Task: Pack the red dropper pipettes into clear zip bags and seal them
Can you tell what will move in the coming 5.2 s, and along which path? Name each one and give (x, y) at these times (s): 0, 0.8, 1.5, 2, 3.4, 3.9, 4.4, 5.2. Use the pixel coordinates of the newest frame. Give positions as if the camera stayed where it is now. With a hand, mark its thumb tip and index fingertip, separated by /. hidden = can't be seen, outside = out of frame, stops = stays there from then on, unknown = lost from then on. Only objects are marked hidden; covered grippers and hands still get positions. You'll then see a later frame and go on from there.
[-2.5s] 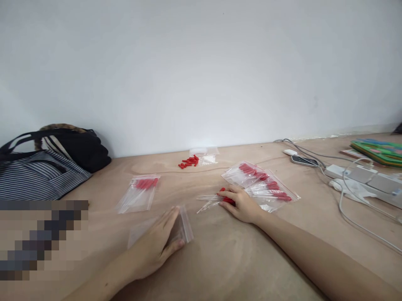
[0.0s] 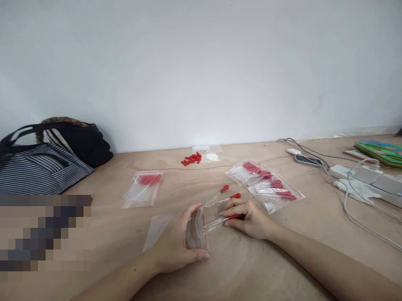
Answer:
clear zip bag: (177, 233) (181, 233) (186, 231) (186, 229) (182, 230) (182, 232) stops
bunch of red dropper pipettes: (225, 220) (211, 227) (199, 233) (193, 231) (188, 235) stops
red dropper pipette: (225, 200) (225, 200) (225, 200) (225, 200) (225, 200) (225, 201) (226, 206) (200, 240)
left hand: (207, 256)/(200, 206) (213, 258)/(206, 208) (206, 271)/(206, 214) (198, 259)/(203, 218) (195, 253)/(194, 205) (194, 260)/(194, 205) (193, 256)/(192, 204) (197, 253)/(195, 204)
right hand: (225, 224)/(218, 219) (222, 234)/(216, 212) (216, 234)/(212, 224) (208, 229)/(205, 229) (202, 223)/(194, 224) (230, 200)/(229, 197) (237, 200)/(239, 202) (210, 240)/(208, 236)

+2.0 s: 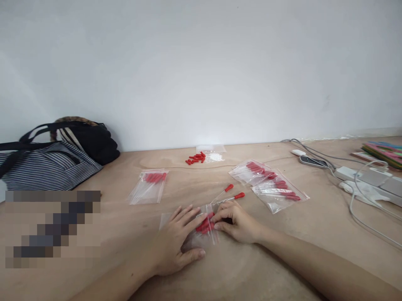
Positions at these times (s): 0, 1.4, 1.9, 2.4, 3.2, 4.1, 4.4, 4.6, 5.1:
bunch of red dropper pipettes: (198, 228) (193, 232) (191, 232) (191, 233) stops
red dropper pipette: (229, 199) (229, 199) (229, 200) (230, 205) (205, 235) hidden hidden hidden hidden
red dropper pipette: (220, 195) (220, 195) (220, 195) (220, 195) (220, 195) (220, 195) (219, 196) (219, 195) (231, 206)
left hand: (203, 255)/(207, 215) (199, 249)/(199, 203) (199, 255)/(198, 203) (198, 252)/(197, 201) (201, 249)/(200, 202) (204, 259)/(201, 204) (199, 261)/(199, 205) (197, 262)/(198, 206) (196, 257)/(196, 206)
right hand: (212, 226)/(209, 227) (206, 221)/(198, 221) (233, 199)/(232, 196) (241, 199)/(242, 201) (214, 237)/(213, 233) (205, 247)/(212, 230) (227, 193)/(222, 188) (228, 191)/(227, 191) (242, 199)/(242, 201)

